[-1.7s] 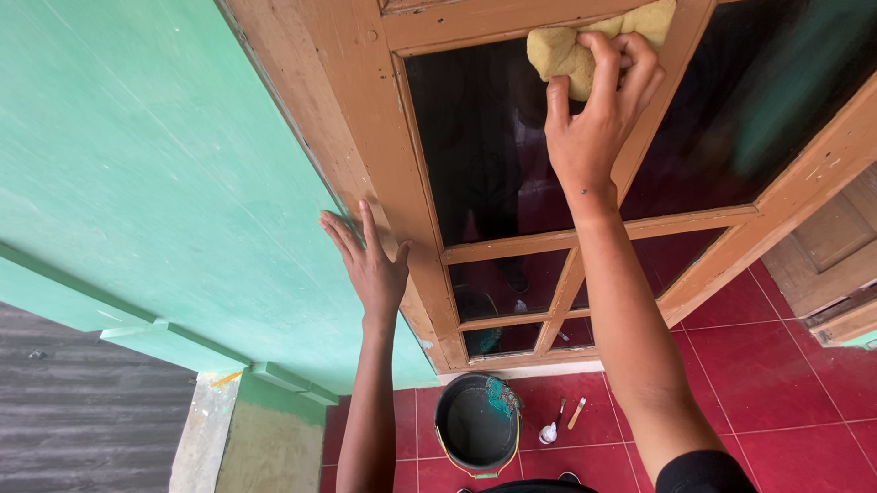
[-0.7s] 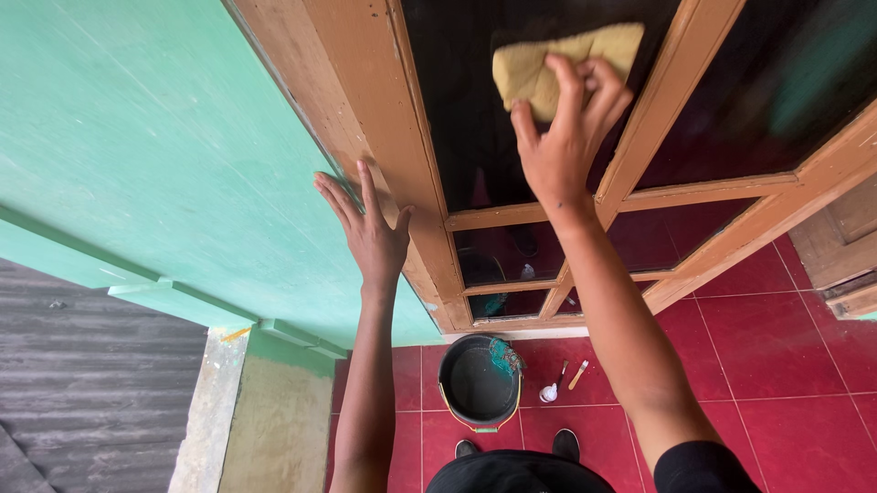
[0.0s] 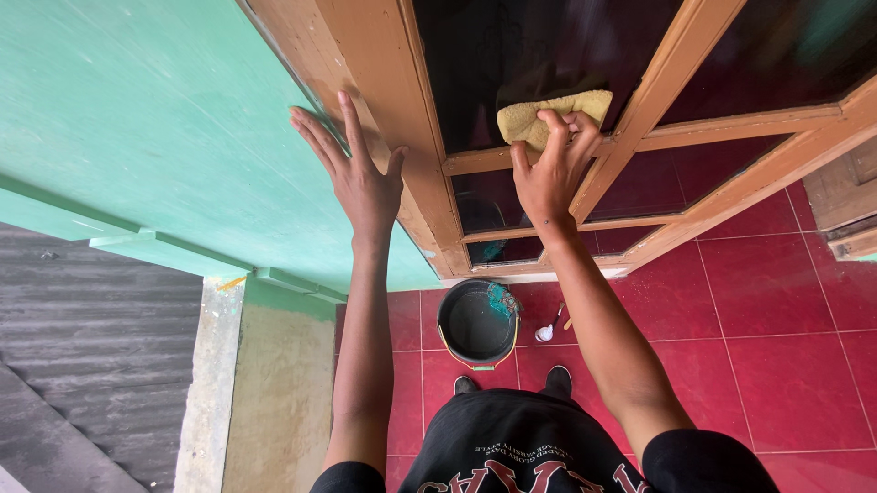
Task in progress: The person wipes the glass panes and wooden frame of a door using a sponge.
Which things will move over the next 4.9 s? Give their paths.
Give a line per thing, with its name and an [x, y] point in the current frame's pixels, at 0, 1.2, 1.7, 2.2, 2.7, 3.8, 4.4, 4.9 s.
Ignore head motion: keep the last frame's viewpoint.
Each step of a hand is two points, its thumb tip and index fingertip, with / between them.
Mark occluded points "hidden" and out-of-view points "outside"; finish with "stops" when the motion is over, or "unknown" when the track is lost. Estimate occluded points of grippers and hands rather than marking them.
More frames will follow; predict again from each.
yellow sponge: [552, 118] outside outside [438, 37] [467, 147] outside [589, 89] outside
right hand: [519, 144]/[540, 117] outside outside [398, 83]/[412, 36] [446, 175]/[453, 147] [534, 16]/outside [548, 111]/[574, 82] outside

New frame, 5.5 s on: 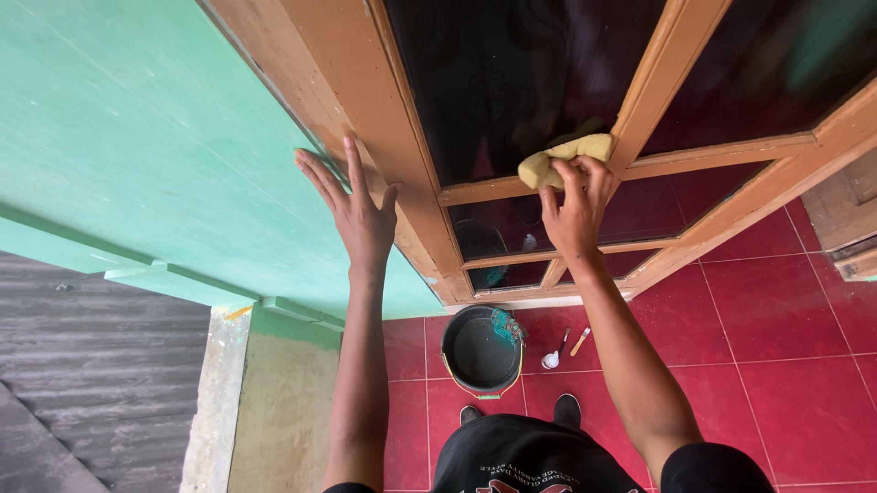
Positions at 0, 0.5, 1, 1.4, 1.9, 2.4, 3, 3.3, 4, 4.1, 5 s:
yellow sponge: [565, 159] [669, 200] [560, 175] [532, 186] [461, 192] [511, 187] [592, 171] [604, 144] outside outside outside
right hand: [540, 184]/[554, 161] [623, 211]/[654, 208] [535, 189]/[556, 170] [512, 204]/[527, 185] [439, 214]/[447, 191] [497, 209]/[503, 184] [587, 195]/[576, 177] [600, 171]/[588, 152] [639, 52]/[647, 10] [650, 14]/outside outside

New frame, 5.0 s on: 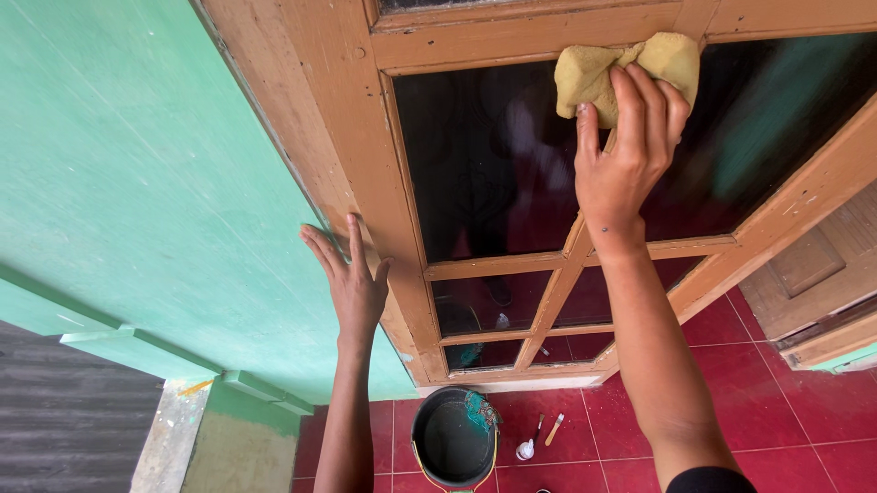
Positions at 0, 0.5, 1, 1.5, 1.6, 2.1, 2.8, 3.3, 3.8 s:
yellow sponge: [626, 77] [466, 95] [394, 105] [403, 132] [408, 149] [430, 243] [405, 273] [398, 274] [382, 235]
left hand: [393, 263]/[353, 217] [385, 269]/[344, 227] [382, 267]/[340, 226] [383, 262]/[339, 219] [384, 261]/[338, 219] [384, 260]/[338, 222] [357, 258]/[337, 226] [346, 277]/[328, 230] [365, 258]/[319, 231]
right hand: [583, 107]/[612, 72] [437, 122]/[449, 88] [383, 133]/[378, 105] [393, 160]/[387, 137] [398, 177]/[392, 155] [424, 261]/[418, 248] [417, 297]/[396, 289] [413, 295]/[393, 288] [401, 260]/[383, 256]

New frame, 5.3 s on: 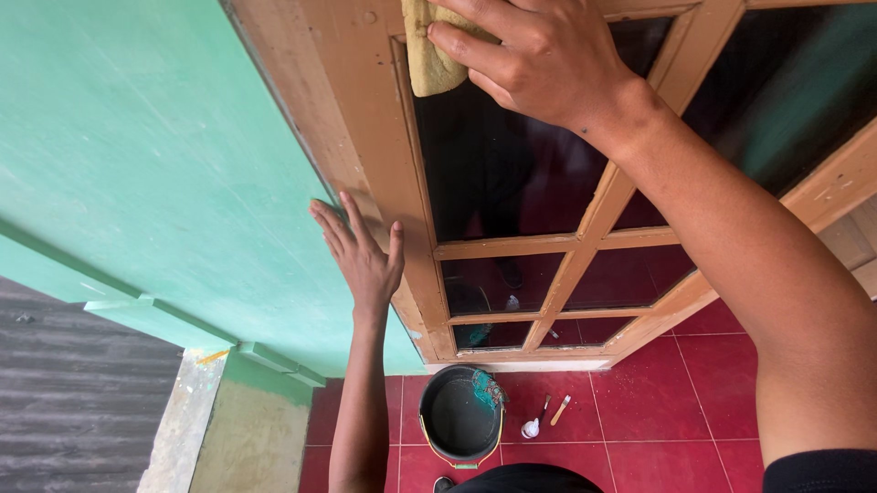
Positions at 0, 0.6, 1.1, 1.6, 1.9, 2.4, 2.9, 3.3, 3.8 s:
yellow sponge: [441, 41] [655, 34] [685, 49] [657, 123] [646, 174] [618, 237] [535, 236] [461, 238] [401, 248]
left hand: [400, 225]/[344, 194] [401, 225]/[351, 193] [407, 228]/[354, 193] [410, 228]/[357, 192] [412, 228]/[359, 192] [425, 241]/[370, 199] [399, 241]/[371, 200] [392, 247]/[370, 200] [387, 252]/[370, 201]
right hand: [478, 51]/[453, 41] [676, 28]/[674, 16] [744, 58]/[738, 34] [703, 134]/[693, 109] [638, 208]/[630, 178] [607, 257]/[598, 246] [532, 257]/[514, 249] [467, 261]/[447, 252] [422, 275]/[407, 262]

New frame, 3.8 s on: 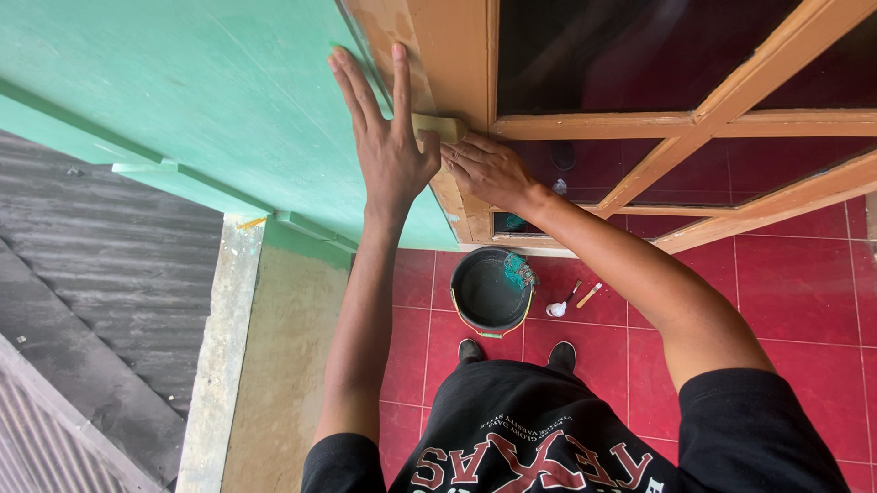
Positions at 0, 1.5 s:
yellow sponge: [436, 133] [799, 137]
right hand: [458, 167]/[443, 151] [736, 173]/[784, 138]

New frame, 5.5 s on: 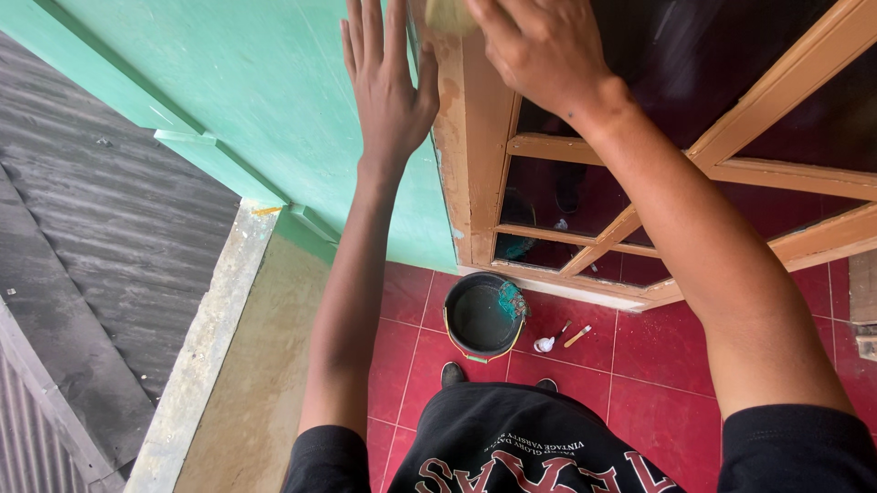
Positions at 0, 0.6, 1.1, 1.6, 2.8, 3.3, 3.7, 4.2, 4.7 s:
yellow sponge: [451, 15] [534, 147] [656, 173] [748, 131] outside outside outside outside [702, 22]
left hand: [424, 43]/outside [471, 151]/[455, 101] [538, 170]/[528, 123] [588, 188]/[595, 140] [556, 172]/[555, 122] [524, 172]/[516, 121] [546, 176]/[541, 125] [533, 157]/[531, 101] [577, 169]/[587, 112]
right hand: [499, 27]/[473, 4] [541, 181]/[524, 162] [655, 209]/[635, 189] [724, 177]/[720, 141] outside outside outside outside [690, 38]/outside

